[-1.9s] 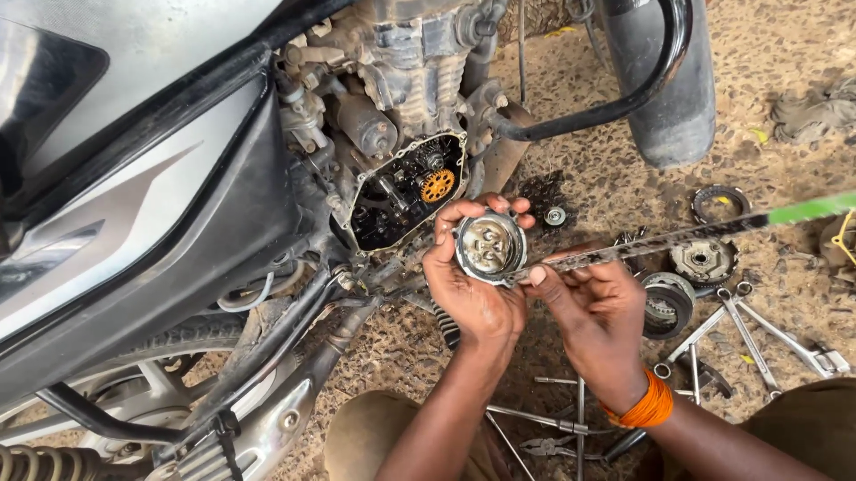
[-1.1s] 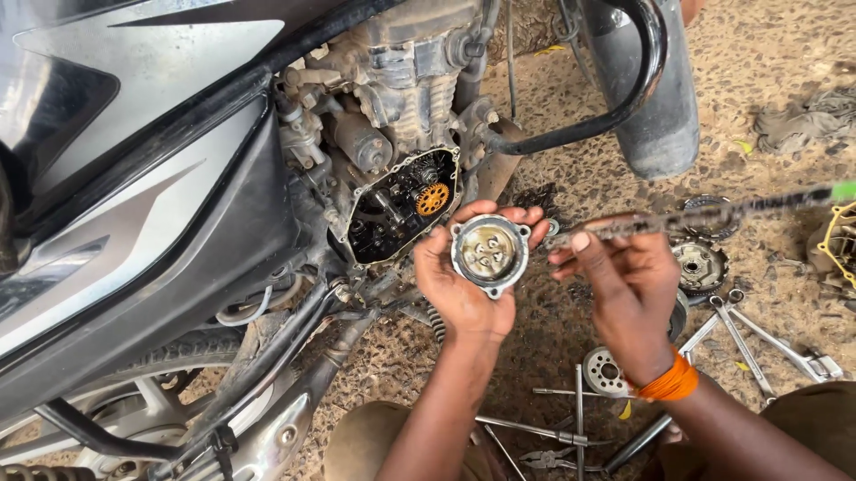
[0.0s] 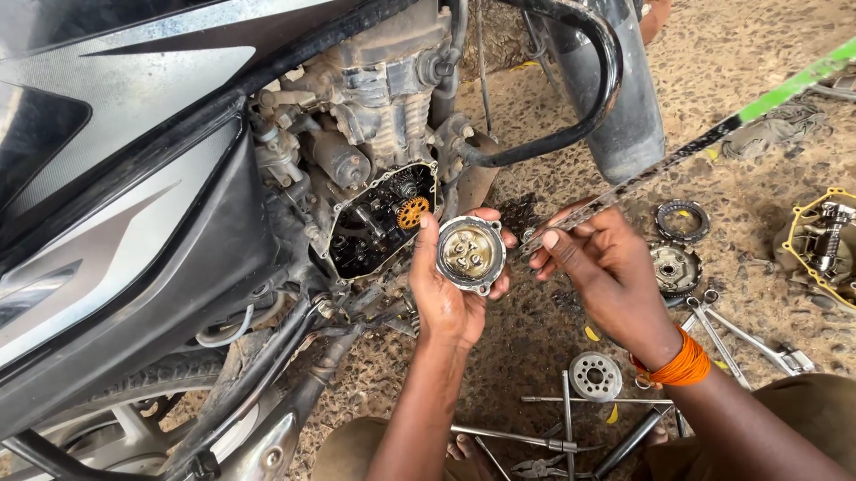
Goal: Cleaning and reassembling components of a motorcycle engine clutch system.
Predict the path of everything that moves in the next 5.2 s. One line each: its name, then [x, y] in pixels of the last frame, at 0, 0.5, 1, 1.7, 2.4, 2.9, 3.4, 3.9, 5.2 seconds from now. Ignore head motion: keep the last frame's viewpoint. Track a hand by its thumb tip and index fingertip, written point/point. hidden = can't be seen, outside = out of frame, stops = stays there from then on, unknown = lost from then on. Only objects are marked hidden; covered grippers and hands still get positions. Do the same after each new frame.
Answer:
round silver oil filter rotor: [469, 253] [479, 259] [476, 262] [479, 261] [474, 263] [479, 267] [449, 253] [441, 249] [458, 257]
green and black hacksaw blade: [695, 146] [689, 158] [687, 186] [703, 223] [681, 242] [672, 254] [715, 181] [697, 332] [626, 327]
left hand: [416, 220]/[492, 216] [439, 221]/[501, 222] [443, 228]/[492, 225] [434, 222]/[498, 227] [392, 234]/[494, 231] [384, 237]/[494, 229] [365, 232]/[465, 218] [361, 225]/[459, 218] [373, 236]/[471, 217]
right hand: [553, 240]/[557, 232] [541, 255]/[552, 249] [531, 269]/[534, 259] [548, 263]/[550, 250] [527, 281]/[528, 269] [522, 288]/[522, 278] [600, 203]/[595, 194] [605, 204]/[591, 180] [518, 287]/[506, 271]

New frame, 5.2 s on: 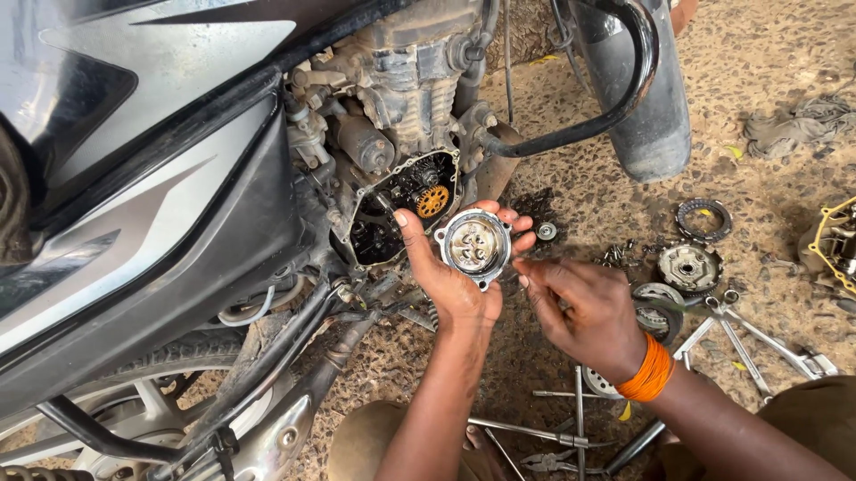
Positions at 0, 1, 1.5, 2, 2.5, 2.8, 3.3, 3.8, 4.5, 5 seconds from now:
left hand: [392, 221]/[489, 206] [393, 223]/[493, 206] [443, 217]/[483, 197] [441, 222]/[477, 201] [442, 224]/[479, 203] [442, 227]/[477, 204] [436, 225]/[472, 203] [441, 227]/[476, 205] [445, 227]/[483, 207] [440, 224]/[477, 202]
right hand: [533, 278]/[523, 261] [529, 288]/[523, 273] [535, 273]/[529, 263] [530, 286]/[523, 265] [530, 279]/[531, 271] [526, 284]/[525, 285] [520, 296]/[515, 282] [525, 284]/[526, 285] [527, 283]/[526, 280] [520, 298]/[516, 292]

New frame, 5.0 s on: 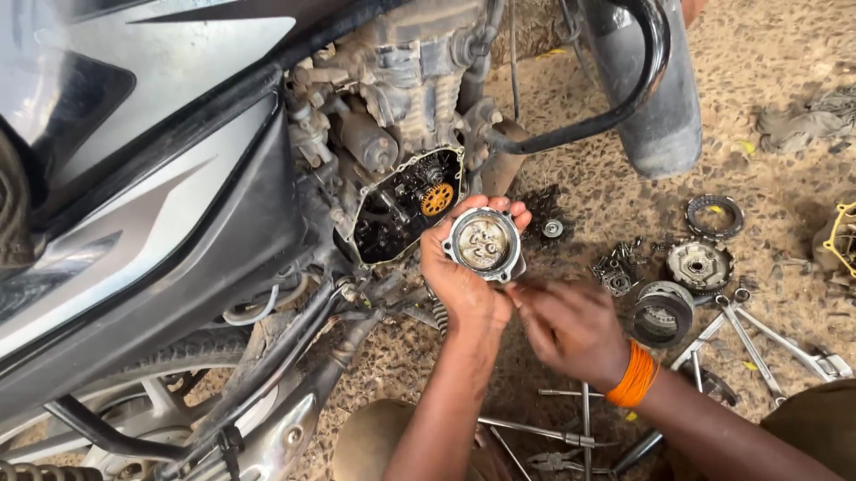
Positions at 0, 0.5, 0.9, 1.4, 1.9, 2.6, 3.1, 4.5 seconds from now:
left hand: [444, 218]/[482, 195] [442, 206]/[488, 190] [450, 226]/[480, 202] [448, 232]/[472, 209] [447, 236]/[470, 211] [443, 236]/[464, 209] [443, 237]/[464, 210] [447, 229]/[472, 205]
right hand: [525, 293]/[521, 286] [554, 259]/[555, 242] [547, 260]/[544, 243] [536, 280]/[534, 266] [532, 281]/[531, 269] [528, 285]/[527, 272] stops

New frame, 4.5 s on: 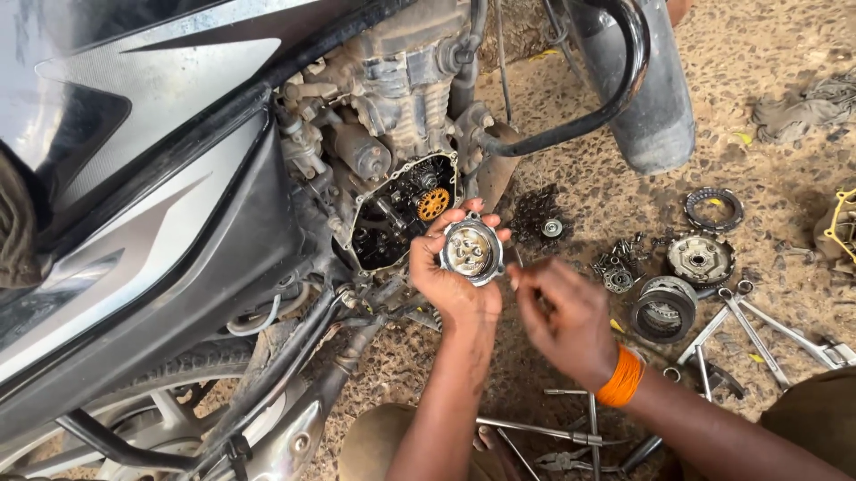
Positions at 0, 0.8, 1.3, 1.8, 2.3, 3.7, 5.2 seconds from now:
green and black hacksaw blade: hidden hidden [641, 295] [638, 287] [641, 286] hidden [615, 312]
left hand: [437, 236]/[461, 210] [437, 238]/[462, 212] [434, 241]/[460, 215] [439, 242]/[463, 216] [443, 241]/[467, 215] [434, 243]/[456, 216] [425, 248]/[439, 223]
right hand: [522, 282]/[517, 279] [526, 291]/[518, 282] [536, 271]/[525, 253] [536, 274]/[525, 259] [539, 276]/[529, 261] [530, 282]/[524, 271] [514, 299]/[506, 282]

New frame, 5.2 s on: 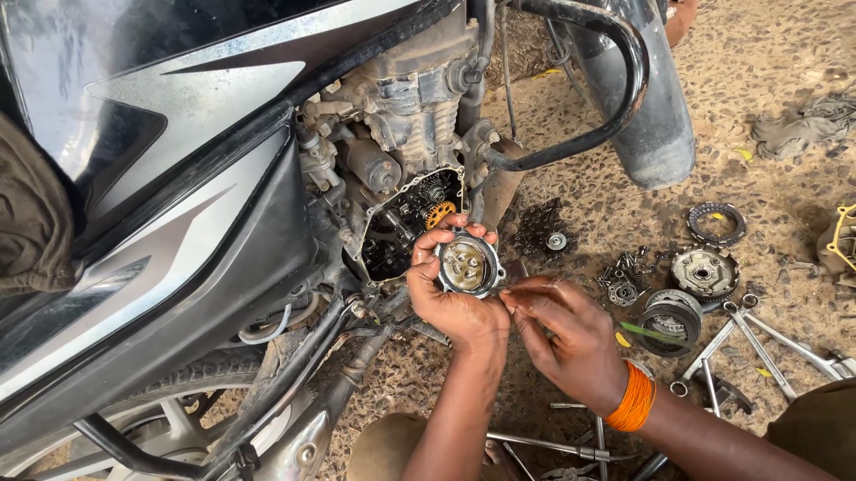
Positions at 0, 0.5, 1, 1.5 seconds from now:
green and black hacksaw blade: [618, 323] [614, 319] [615, 310] [622, 291]
left hand: [431, 259]/[445, 235] [430, 260]/[446, 237] [431, 251]/[455, 227] [438, 240]/[467, 221]

